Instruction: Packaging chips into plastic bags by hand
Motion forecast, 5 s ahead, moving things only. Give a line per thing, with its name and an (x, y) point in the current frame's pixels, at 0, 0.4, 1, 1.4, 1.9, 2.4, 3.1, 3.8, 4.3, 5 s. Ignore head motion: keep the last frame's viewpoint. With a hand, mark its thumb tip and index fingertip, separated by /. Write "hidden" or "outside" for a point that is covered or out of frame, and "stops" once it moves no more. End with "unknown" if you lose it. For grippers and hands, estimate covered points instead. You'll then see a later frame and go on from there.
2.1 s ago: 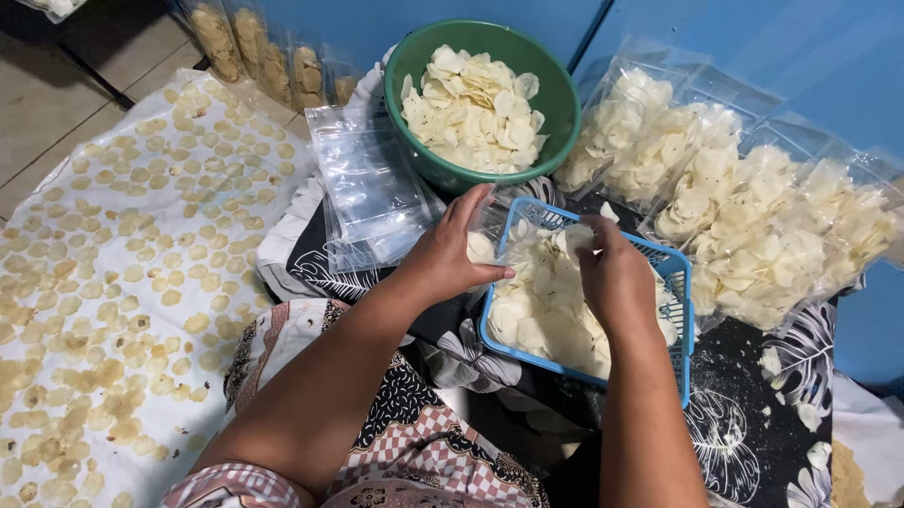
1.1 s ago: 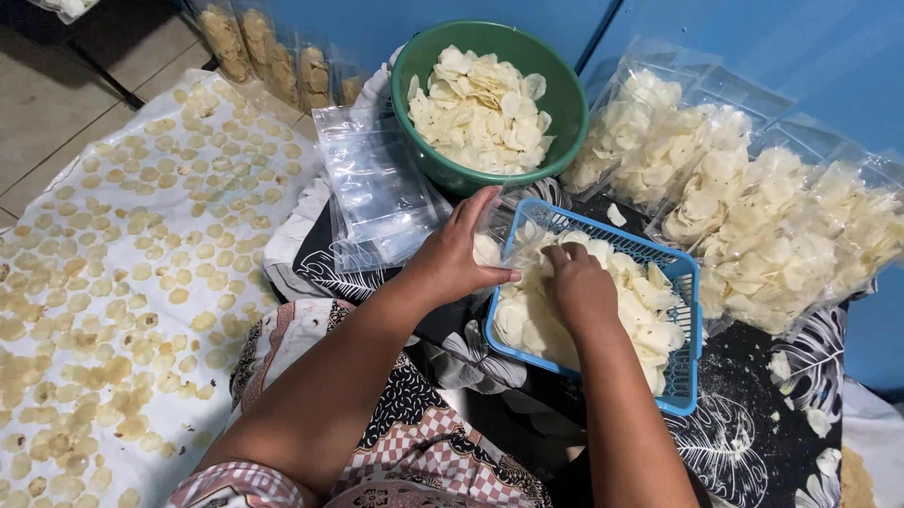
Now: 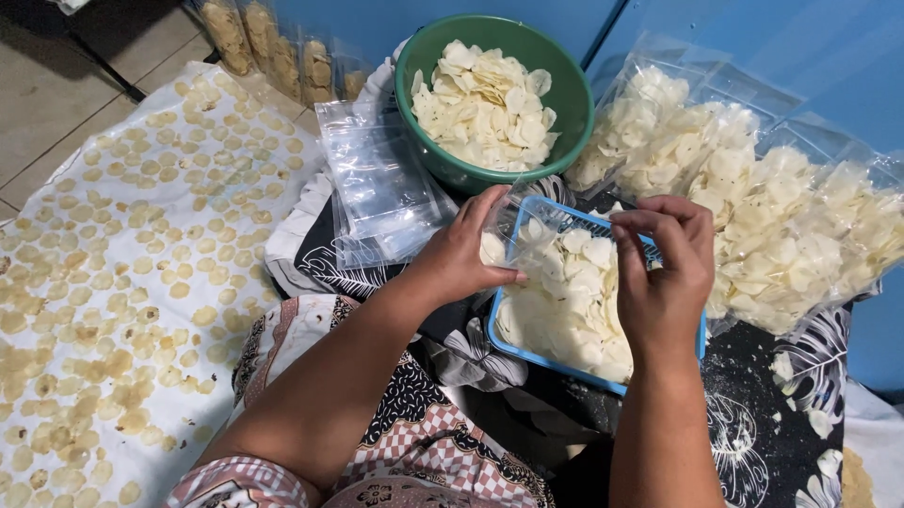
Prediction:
pale round chip: hidden hidden hidden hidden hidden (570, 219) (511, 240) hidden hidden hidden
right hand: (620, 222)/(618, 221) (567, 238)/(557, 221) (532, 301)/(542, 271) (521, 302)/(536, 283) (555, 268)/(556, 263) (597, 223)/(587, 223) (560, 218)/(558, 214) (583, 308)/(577, 299) (581, 241)/(601, 228) (571, 311)/(568, 299)

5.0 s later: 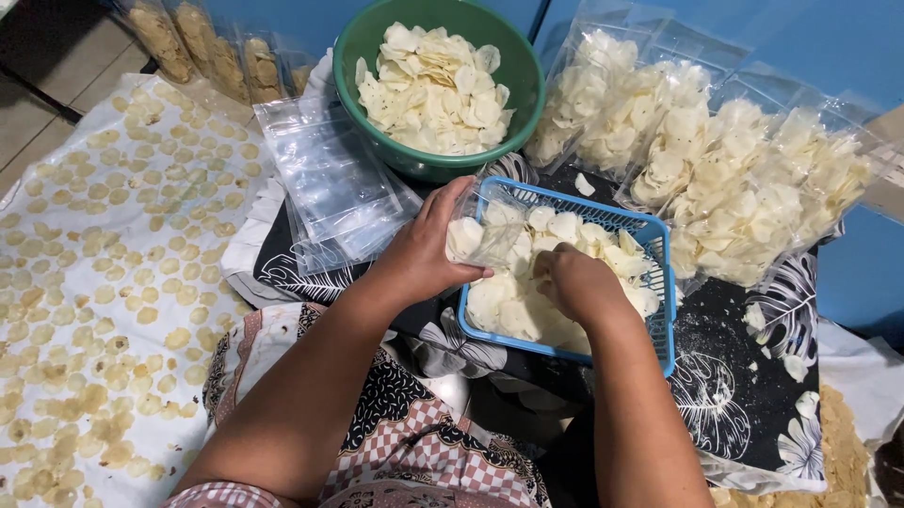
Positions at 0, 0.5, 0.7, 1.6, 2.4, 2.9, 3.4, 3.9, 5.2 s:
clear plastic bag with chips: (479, 229) (476, 230) (474, 229) (476, 230) (474, 227) (473, 228) (473, 229) (475, 230) (449, 197)
pale round chip: hidden (561, 214) (545, 199) hidden hidden hidden hidden hidden hidden
left hand: (484, 271)/(469, 176) (484, 271)/(469, 176) (483, 271)/(466, 174) (483, 271)/(467, 173) (481, 272)/(468, 174) (482, 273)/(466, 176) (482, 271)/(468, 173) (482, 274)/(468, 177) (481, 237)/(428, 153)
right hand: (546, 291)/(542, 279) (573, 217)/(586, 202) (559, 209)/(583, 196) (559, 273)/(560, 269) (569, 258)/(572, 248) (579, 260)/(578, 255) (522, 271)/(516, 254) (573, 219)/(577, 215) (634, 199)/(621, 185)

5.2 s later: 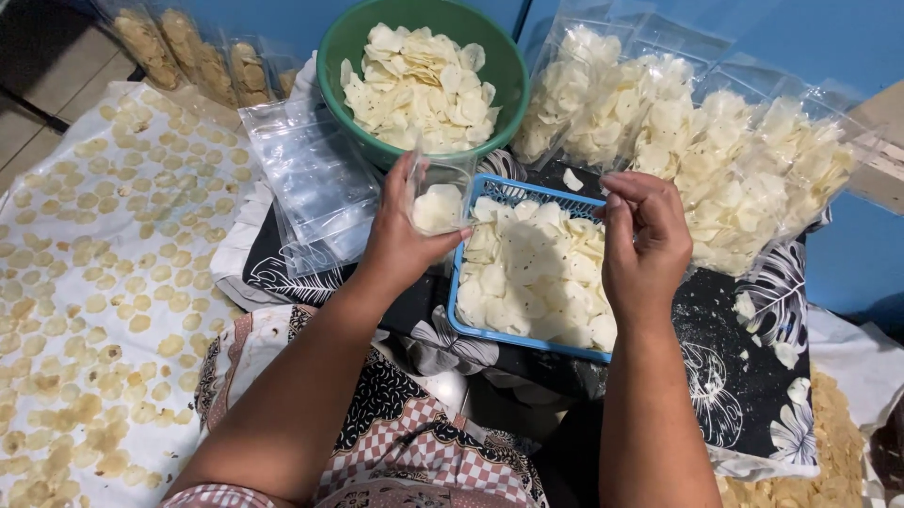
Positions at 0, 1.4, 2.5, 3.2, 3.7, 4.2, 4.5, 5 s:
clear plastic bag with chips: (438, 198) (463, 220) (464, 221) (461, 220) (462, 222) (463, 221) (465, 220) (413, 211)
pale round chip: hidden hidden hidden (554, 211) (485, 211) hidden hidden hidden
left hand: (471, 236)/(416, 154) (480, 261)/(450, 171) (478, 262)/(449, 173) (479, 264)/(450, 173) (470, 264)/(450, 174) (477, 265)/(452, 174) (477, 261)/(452, 172) (435, 232)/(398, 150)
right hand: (620, 194)/(607, 181) (565, 210)/(572, 209) (516, 286)/(510, 262) (561, 214)/(570, 207) (498, 222)/(496, 203) (579, 267)/(575, 260) (556, 300)/(549, 267) (546, 295)/(541, 258)

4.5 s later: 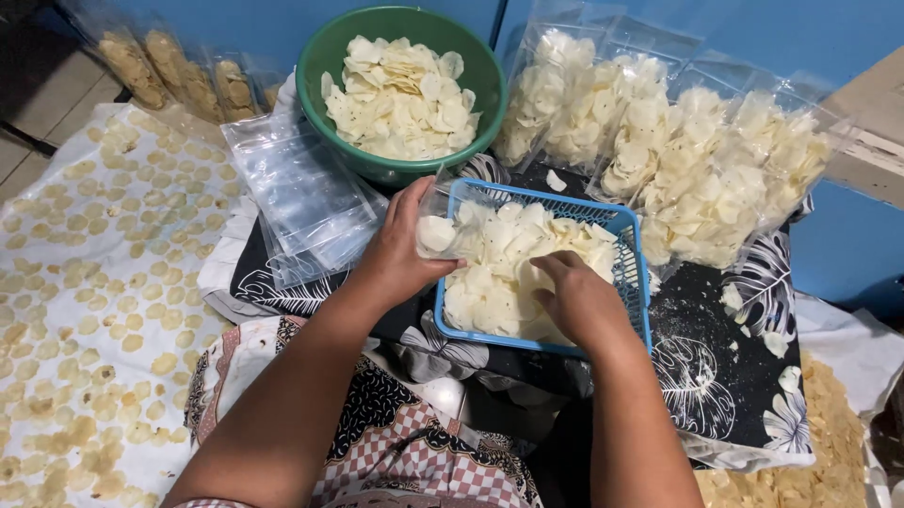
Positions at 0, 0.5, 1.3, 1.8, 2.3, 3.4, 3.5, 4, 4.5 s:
clear plastic bag with chips: (446, 223) (395, 217) (429, 218) (436, 223) (437, 221) (436, 220) (436, 220) (435, 220) (415, 217)
pale round chip: hidden hidden hidden hidden hidden (540, 234) (492, 222) hidden hidden
left hand: (461, 263)/(431, 175) (418, 236)/(377, 157) (448, 270)/(420, 181) (454, 271)/(429, 184) (453, 265)/(426, 182) (455, 266)/(426, 180) (454, 266)/(427, 181) (451, 262)/(426, 175) (432, 235)/(410, 161)
right hand: (542, 297)/(534, 265) (533, 293)/(527, 256) (538, 233)/(541, 234) (515, 236)/(526, 191) (547, 286)/(545, 276) (556, 237)/(562, 239) (514, 227)/(517, 220) (532, 243)/(522, 233) (517, 289)/(508, 261)

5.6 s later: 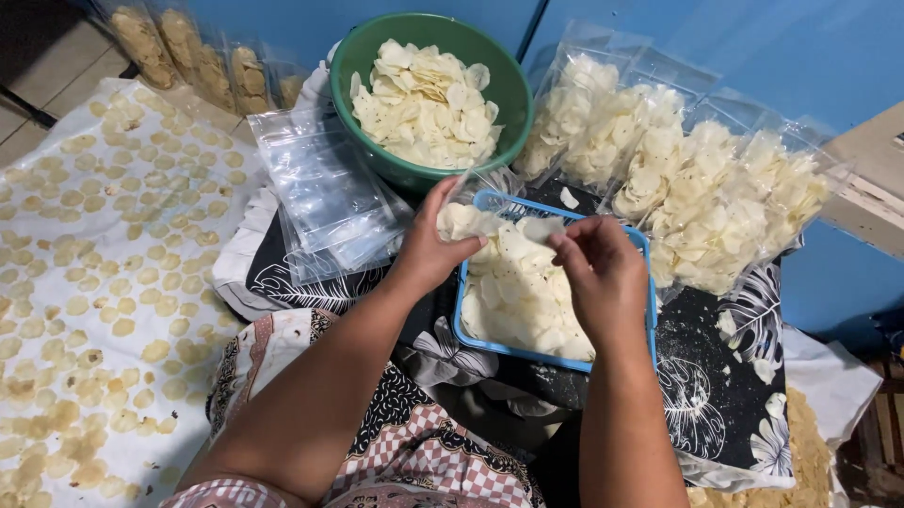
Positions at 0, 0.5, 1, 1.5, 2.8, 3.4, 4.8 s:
right hand: (557, 242)/(567, 238) (502, 179)/(511, 165) (628, 281)/(662, 257) (652, 297)/(656, 276) (495, 184)/(497, 191) (532, 267)/(518, 244) (508, 157)/(497, 152)

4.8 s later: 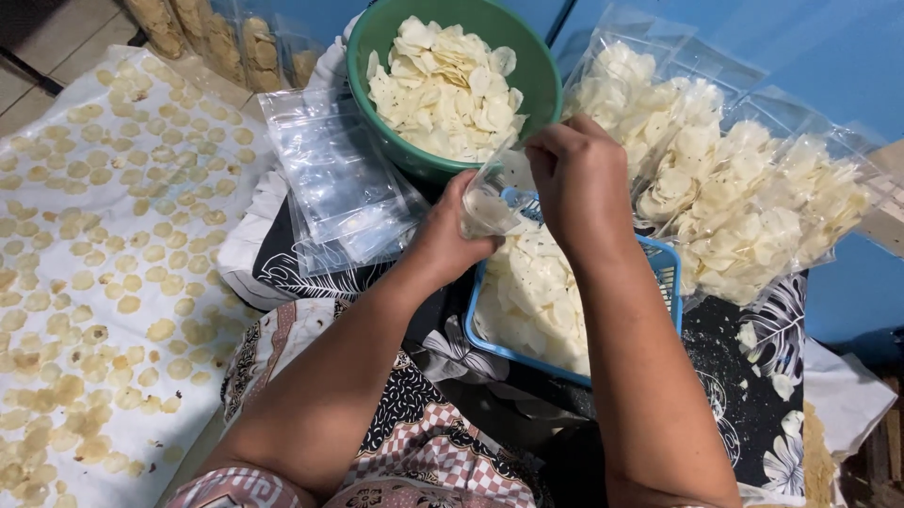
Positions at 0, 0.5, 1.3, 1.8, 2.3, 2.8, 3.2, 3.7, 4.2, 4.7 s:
clear plastic bag with chips: (494, 198) (491, 197) (495, 200) (493, 204) (488, 207) (492, 204) (467, 202) (462, 209) (475, 201) (470, 209)
left hand: (503, 242)/(479, 173) (501, 241)/(476, 174) (501, 244)/(480, 175) (500, 248)/(479, 177) (502, 251)/(474, 184) (497, 252)/(476, 176) (473, 219)/(451, 167) (453, 247)/(458, 176) (484, 252)/(465, 166) (468, 252)/(470, 177)
right hand: (535, 153)/(525, 148) (549, 190)/(538, 181) (560, 199)/(519, 191) (543, 182)/(502, 179) (504, 234)/(499, 230) (493, 238)/(497, 218) (554, 272)/(548, 248) (569, 297)/(561, 273) (525, 300)/(518, 267) (530, 287)/(526, 271)

